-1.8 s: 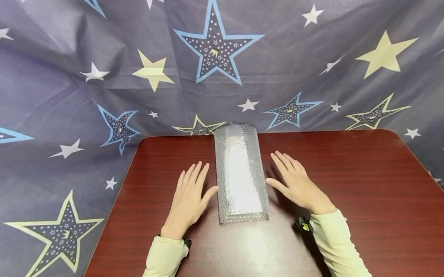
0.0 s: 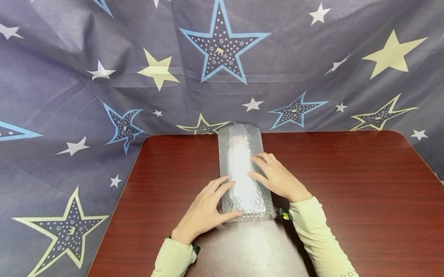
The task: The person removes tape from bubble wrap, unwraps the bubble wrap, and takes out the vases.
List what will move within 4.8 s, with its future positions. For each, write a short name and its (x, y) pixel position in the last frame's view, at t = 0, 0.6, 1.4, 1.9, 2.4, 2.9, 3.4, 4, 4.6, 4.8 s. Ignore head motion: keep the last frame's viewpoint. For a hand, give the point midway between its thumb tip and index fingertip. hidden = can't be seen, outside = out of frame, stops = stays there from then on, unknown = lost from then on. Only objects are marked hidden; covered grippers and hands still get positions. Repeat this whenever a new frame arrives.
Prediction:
clear tape strip: hidden hidden hidden hidden (251, 159) (245, 158) (239, 159) (234, 161) (230, 162) (230, 161)
left hand: (233, 197) (233, 196) (232, 196) (232, 196) (232, 193) (231, 186) (231, 181) (229, 178) (223, 176) (220, 176)
right hand: (244, 165) (243, 166) (243, 167) (242, 166) (241, 163) (236, 163) (231, 165) (225, 167) stops

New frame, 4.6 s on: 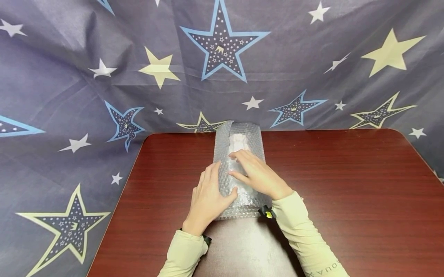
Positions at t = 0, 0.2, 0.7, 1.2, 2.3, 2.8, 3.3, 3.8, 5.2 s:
clear tape strip: (230, 159) (230, 159) (175, 173) stops
left hand: (223, 173) (220, 173) (217, 172) (218, 172) (217, 172) (215, 174) (212, 173) (210, 174) (199, 176)
right hand: (224, 164) (225, 164) (223, 175) (224, 176) (230, 171) (238, 171) (244, 171) (249, 172) (264, 174)

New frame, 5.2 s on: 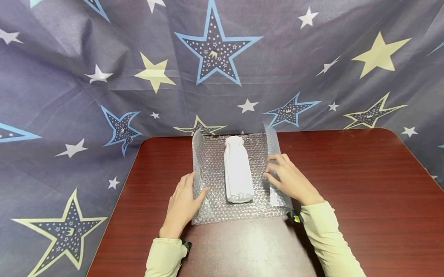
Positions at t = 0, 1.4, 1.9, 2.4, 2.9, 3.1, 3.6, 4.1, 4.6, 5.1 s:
left hand: (196, 179) (185, 181) (181, 183) (178, 184) (175, 183) (174, 182) (180, 177) (189, 177) (200, 176) (210, 172)
right hand: (260, 175) (273, 178) (276, 179) (278, 179) (281, 177) (283, 176) (278, 174) (269, 173) (258, 173) (250, 167)

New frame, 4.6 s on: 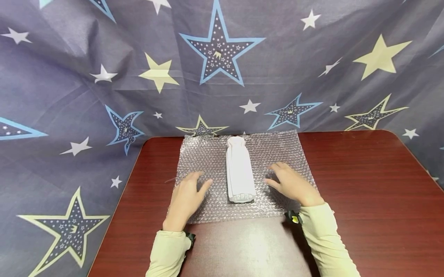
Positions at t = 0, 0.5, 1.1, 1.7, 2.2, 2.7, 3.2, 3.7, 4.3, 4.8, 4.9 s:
left hand: (202, 175) (212, 171) (220, 169) (224, 169) (226, 168) (227, 168) (227, 168) (227, 168) (227, 165) stops
right hand: (260, 173) (252, 167) (246, 165) unknown

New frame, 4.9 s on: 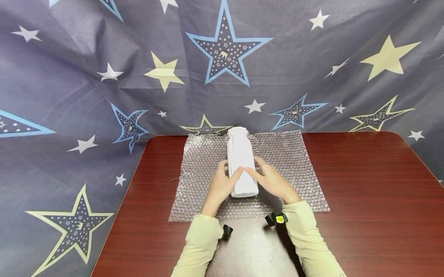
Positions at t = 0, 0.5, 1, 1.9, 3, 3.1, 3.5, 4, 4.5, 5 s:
white ribbed vase: (241, 162) (240, 158) (238, 157) (231, 154) (223, 151) (221, 150) (215, 151) (204, 149) (192, 147) (181, 148)
left hand: (229, 163) (228, 160) (225, 159) (219, 157) (210, 157) (208, 157) (202, 157) (192, 156) (182, 155) (172, 155)
right hand: (241, 161) (241, 160) (239, 158) (236, 156) (226, 154) (225, 153) (218, 153) (209, 151) (197, 149) (186, 150)

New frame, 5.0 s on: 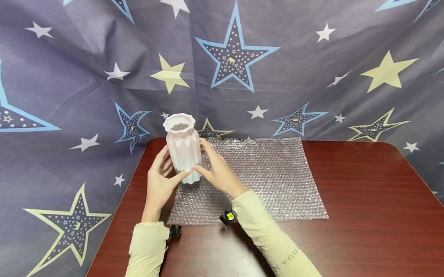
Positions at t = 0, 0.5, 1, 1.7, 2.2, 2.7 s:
white ribbed vase: (184, 150) (174, 148) (165, 148) (160, 152) (158, 155) (158, 157)
left hand: (174, 157) (164, 156) (155, 156) (150, 159) (149, 163) (149, 164)
right hand: (189, 152) (180, 151) (171, 150) (165, 153) (163, 156) (163, 158)

